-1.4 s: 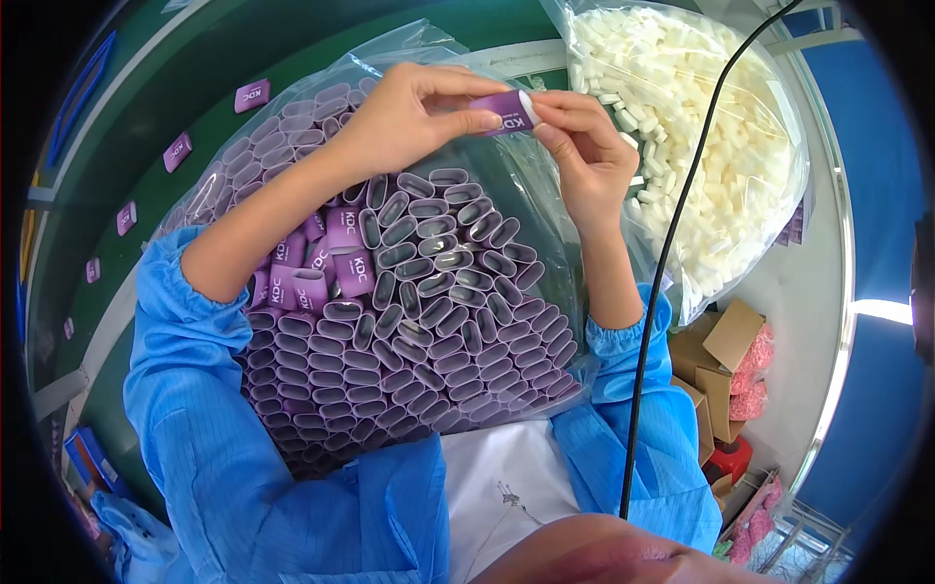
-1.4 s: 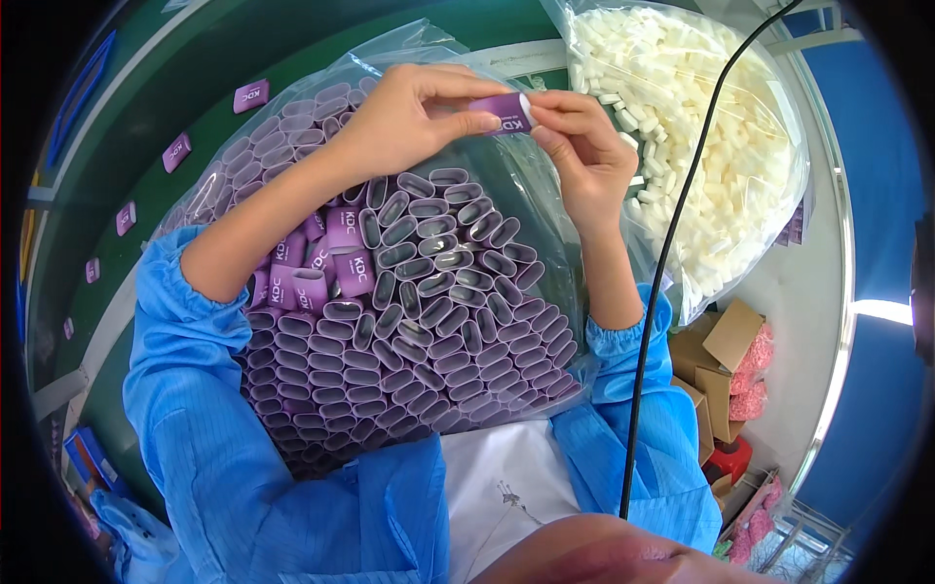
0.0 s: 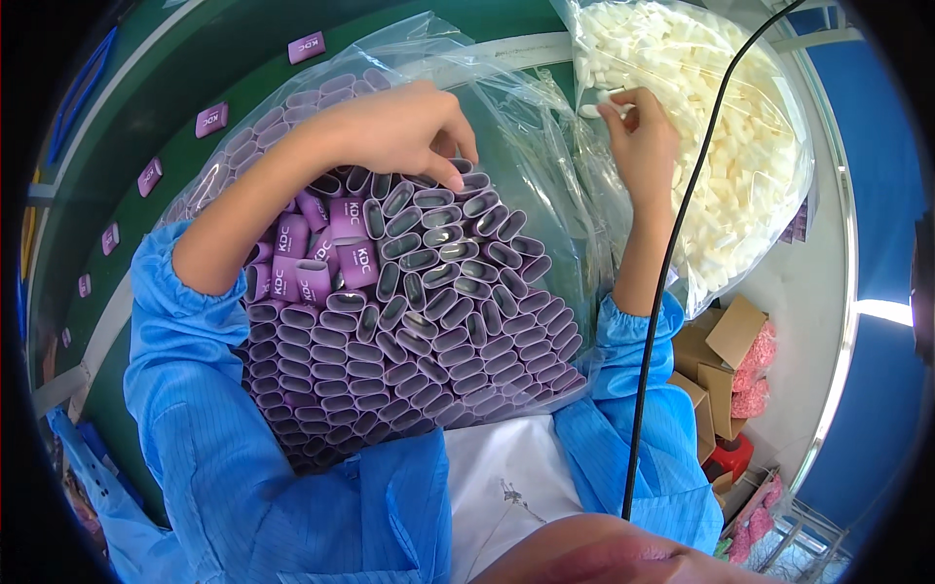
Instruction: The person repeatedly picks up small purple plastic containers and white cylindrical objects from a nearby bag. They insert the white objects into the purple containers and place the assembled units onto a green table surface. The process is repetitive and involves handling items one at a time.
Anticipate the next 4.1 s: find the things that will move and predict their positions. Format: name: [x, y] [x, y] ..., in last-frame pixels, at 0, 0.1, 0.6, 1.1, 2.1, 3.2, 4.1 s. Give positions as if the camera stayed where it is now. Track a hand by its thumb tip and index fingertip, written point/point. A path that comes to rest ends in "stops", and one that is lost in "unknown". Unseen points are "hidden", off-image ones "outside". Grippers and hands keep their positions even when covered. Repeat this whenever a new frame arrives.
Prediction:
purple KDC container: [454, 168] [455, 155] [518, 97] [523, 86] [191, 117] stops
purple KDC container: [421, 175] [421, 175] [421, 175] [421, 175] [502, 142] [526, 101] [479, 67]
white foam insert: [606, 99] [578, 92] [547, 98] hidden hidden hidden hidden
left hand: [453, 184]/[466, 149] [458, 157]/[475, 125] [496, 99]/[514, 74] [492, 72]/[505, 53] [485, 151]/[493, 129] [505, 107]/[513, 82] [468, 72]/[478, 51]
right hand: [604, 110]/[614, 107] [580, 104]/[588, 95] [554, 103]/[557, 92] [545, 109]/[557, 95] [572, 113]/[578, 99] [563, 110]/[560, 94] [605, 111]/[605, 115]

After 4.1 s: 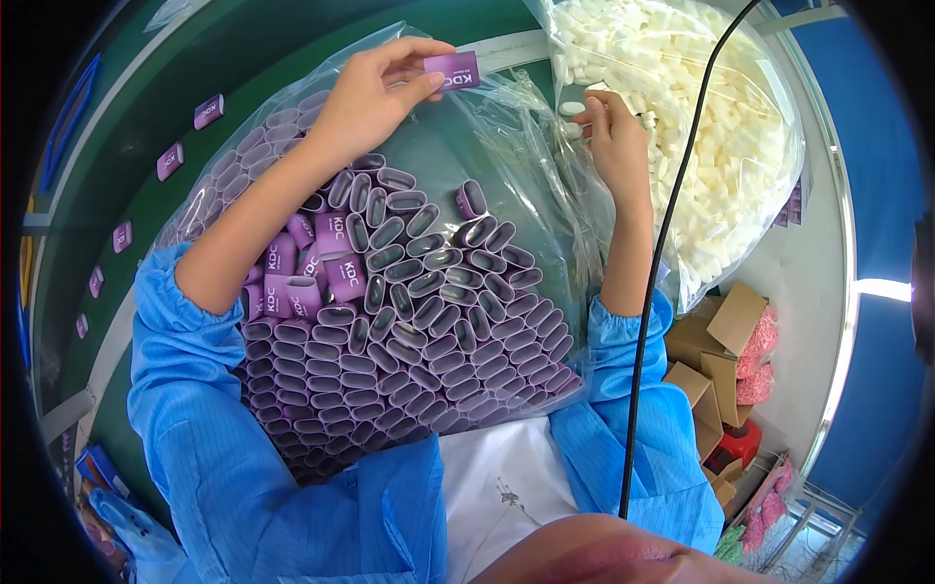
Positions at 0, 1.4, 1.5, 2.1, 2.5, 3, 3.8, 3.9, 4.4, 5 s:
purple KDC container: [451, 72] [493, 110] [487, 106] [492, 116] [490, 109] [469, 83] [470, 87] [472, 92] [485, 110] [484, 110]
white foam insert: hidden hidden hidden hidden hidden hidden hidden [601, 100] [516, 104] [509, 95]
left hand: [440, 78]/[450, 56] [476, 115]/[491, 89] [475, 111]/[490, 87] [474, 117]/[490, 97] [471, 118]/[485, 93] [452, 91]/[460, 68] [458, 95]/[466, 76] [461, 98]/[470, 78] [472, 117]/[482, 93] [468, 112]/[482, 97]
right hand: [585, 106]/[585, 110] [530, 111]/[536, 99] [532, 114]/[536, 100] [522, 123]/[535, 110] [524, 116]/[534, 114] [621, 116]/[625, 119] [595, 127]/[601, 128] [593, 113]/[599, 111] [521, 111]/[527, 98] [519, 122]/[524, 112]

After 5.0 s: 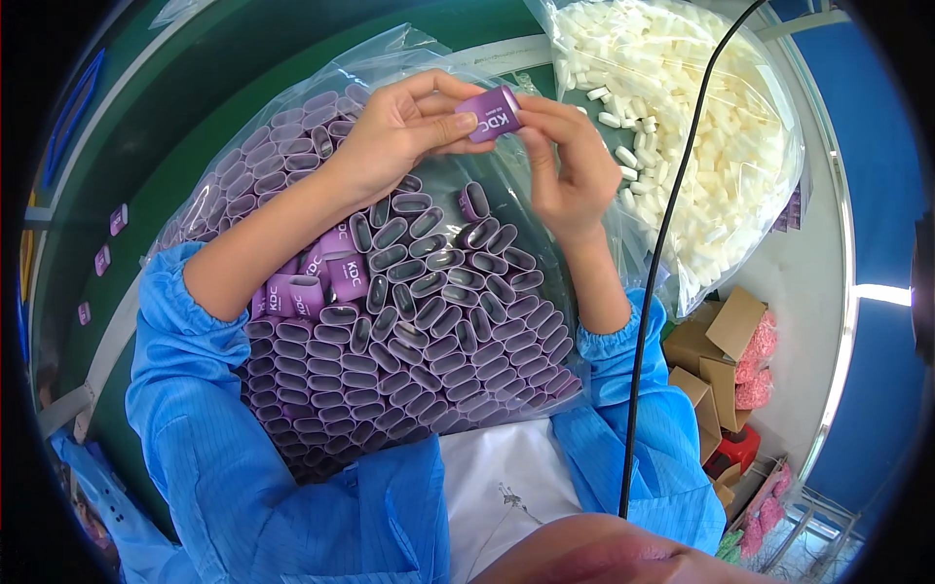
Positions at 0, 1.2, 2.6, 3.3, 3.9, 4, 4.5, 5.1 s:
purple KDC container: [488, 115] [283, 41] [185, 114] stops
purple KDC container: hidden hidden [472, 126] [455, 97] [447, 86] [451, 100] [461, 104] [467, 119]
white foam insert: hidden hidden [548, 170] [492, 114] [505, 92] [511, 85] [493, 92] [492, 110]
left hand: [471, 117]/[485, 102] [278, 39]/[269, 29] [474, 143]/[474, 125] [463, 92]/[468, 69] [464, 105]/[466, 75] [470, 115]/[475, 85] [475, 118]/[478, 85] [467, 126]/[482, 97]
right hand: [521, 128]/[526, 118] [696, 83]/[726, 89] [557, 155]/[562, 142] [492, 132]/[502, 119] [502, 112]/[504, 104] [507, 101]/[509, 92] [499, 114]/[507, 93] [500, 133]/[505, 119]

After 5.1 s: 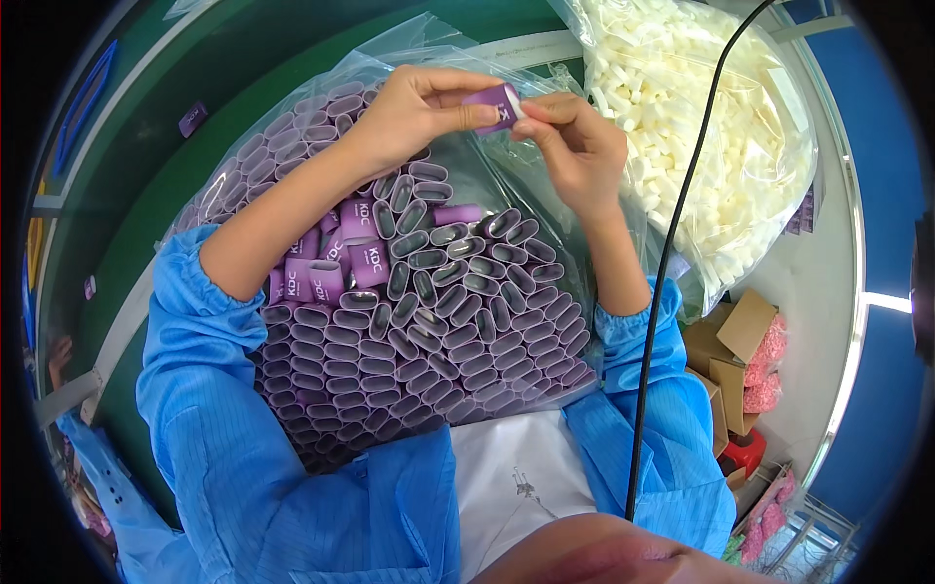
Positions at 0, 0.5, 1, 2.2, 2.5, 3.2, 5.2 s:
purple KDC container: [492, 109] [495, 111] [333, 52] [152, 186] stops
purple KDC container: hidden hidden hidden [511, 95] [521, 101] [505, 38] [193, 107]
purple KDC container: hidden hidden hidden [465, 149] [465, 149] [465, 149] [508, 108]
left hand: [489, 118]/[503, 90] [488, 117]/[504, 93] [330, 38]/[321, 26] [490, 92]/[500, 83] [494, 92]/[510, 82] [448, 19]/[463, 12] [509, 114]/[519, 92]
right hand: [521, 125]/[526, 112] [516, 132]/[522, 116] [623, 116]/[623, 103] [541, 115]/[545, 102] [542, 118]/[553, 108] [594, 98]/[609, 81] [524, 125]/[541, 116]

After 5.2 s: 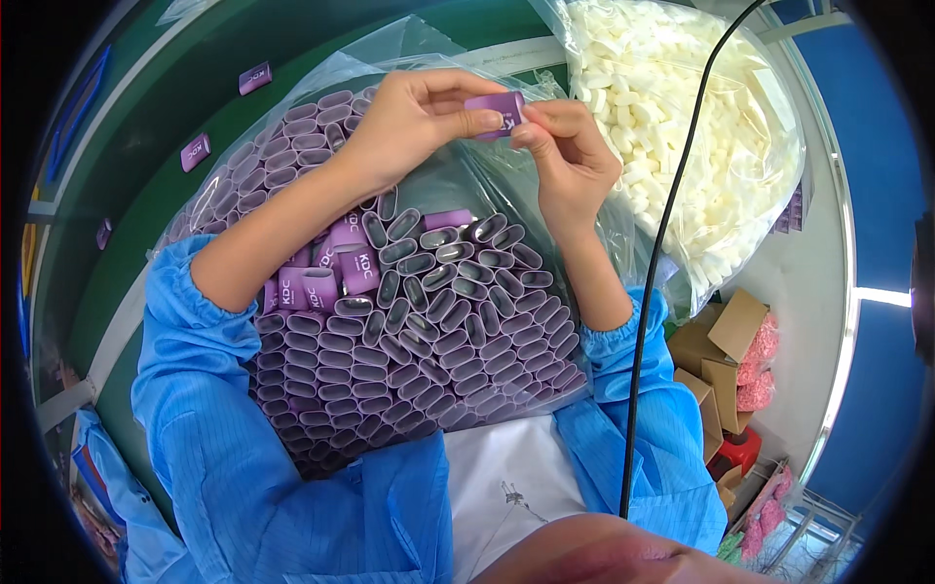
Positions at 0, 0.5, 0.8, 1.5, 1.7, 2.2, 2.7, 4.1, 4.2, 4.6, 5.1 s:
purple KDC container: [494, 115] [507, 111] [511, 85] [210, 107] stops
purple KDC container: [424, 129] [424, 129] [424, 129] [424, 129] [416, 123] [478, 111] [534, 111] [306, 46] stops
purple KDC container: [447, 219] [447, 219] [447, 219] [447, 219] [447, 219] [447, 219] [447, 219] [465, 201] [458, 199] [432, 192] [454, 123]
white foam insert: hidden hidden hidden [598, 89] [535, 95] [507, 105] [519, 98] hidden hidden hidden hidden
white foam insert: hidden hidden hidden hidden hidden hidden hidden hidden [617, 79] [546, 78] [519, 99]
left hand: [495, 121]/[505, 99] [495, 115]/[507, 99] [469, 72]/[477, 56] [423, 115]/[429, 99] [415, 137]/[426, 114] [498, 133]/[504, 101] [505, 121]/[517, 98] [468, 209]/[459, 179] [463, 224]/[463, 193] [460, 160]/[489, 141] [452, 150]/[445, 123]
right hand: [510, 132]/[526, 122] [508, 137]/[531, 133] [520, 122]/[557, 97] [585, 93]/[602, 95] [531, 106]/[546, 100] [514, 117]/[512, 101] [535, 115]/[534, 103] [605, 80]/[616, 83] [611, 78]/[620, 79] [548, 93]/[557, 92] [516, 122]/[520, 106]

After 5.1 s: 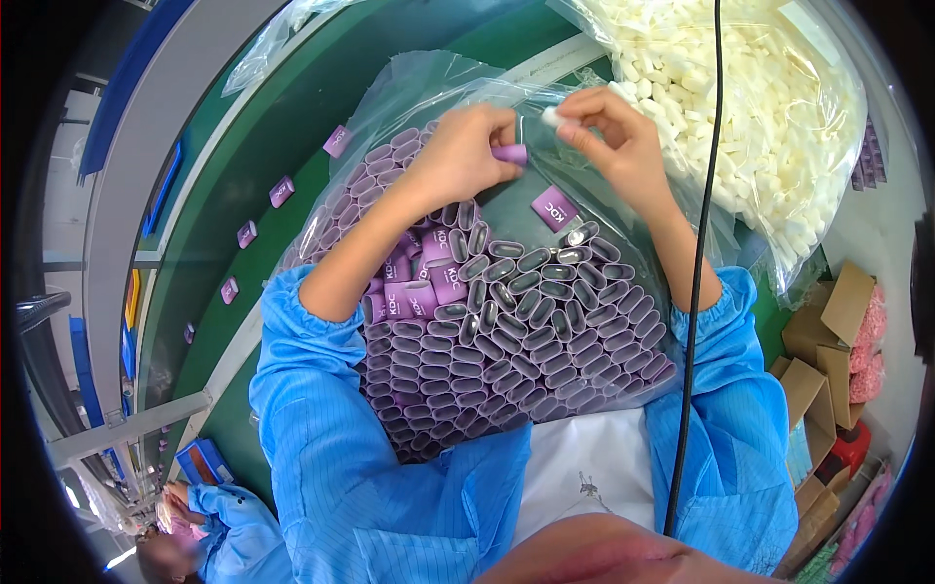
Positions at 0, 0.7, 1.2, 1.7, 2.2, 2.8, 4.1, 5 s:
purple KDC container: [508, 153] [527, 139] [540, 138] [534, 132] [536, 122] hidden [339, 141] [339, 141]
purple KDC container: [554, 207] [554, 207] [554, 207] [554, 207] [554, 207] [554, 207] [529, 233] [537, 145]
white foam insert: [552, 118] [541, 136] [544, 125] [542, 128] [544, 119] hidden hidden hidden
left hand: [516, 177]/[504, 155] [545, 161]/[540, 131] [547, 157]/[551, 133] [545, 157]/[548, 128] [539, 146]/[547, 117] [366, 100]/[360, 96] [537, 238]/[528, 214] [545, 158]/[548, 135]
right hand: [556, 139]/[555, 125] [557, 143]/[551, 131] [562, 152]/[560, 135] [555, 155]/[551, 132] [557, 148]/[560, 129] [604, 98]/[617, 93] [561, 134]/[562, 123] [561, 152]/[561, 140]

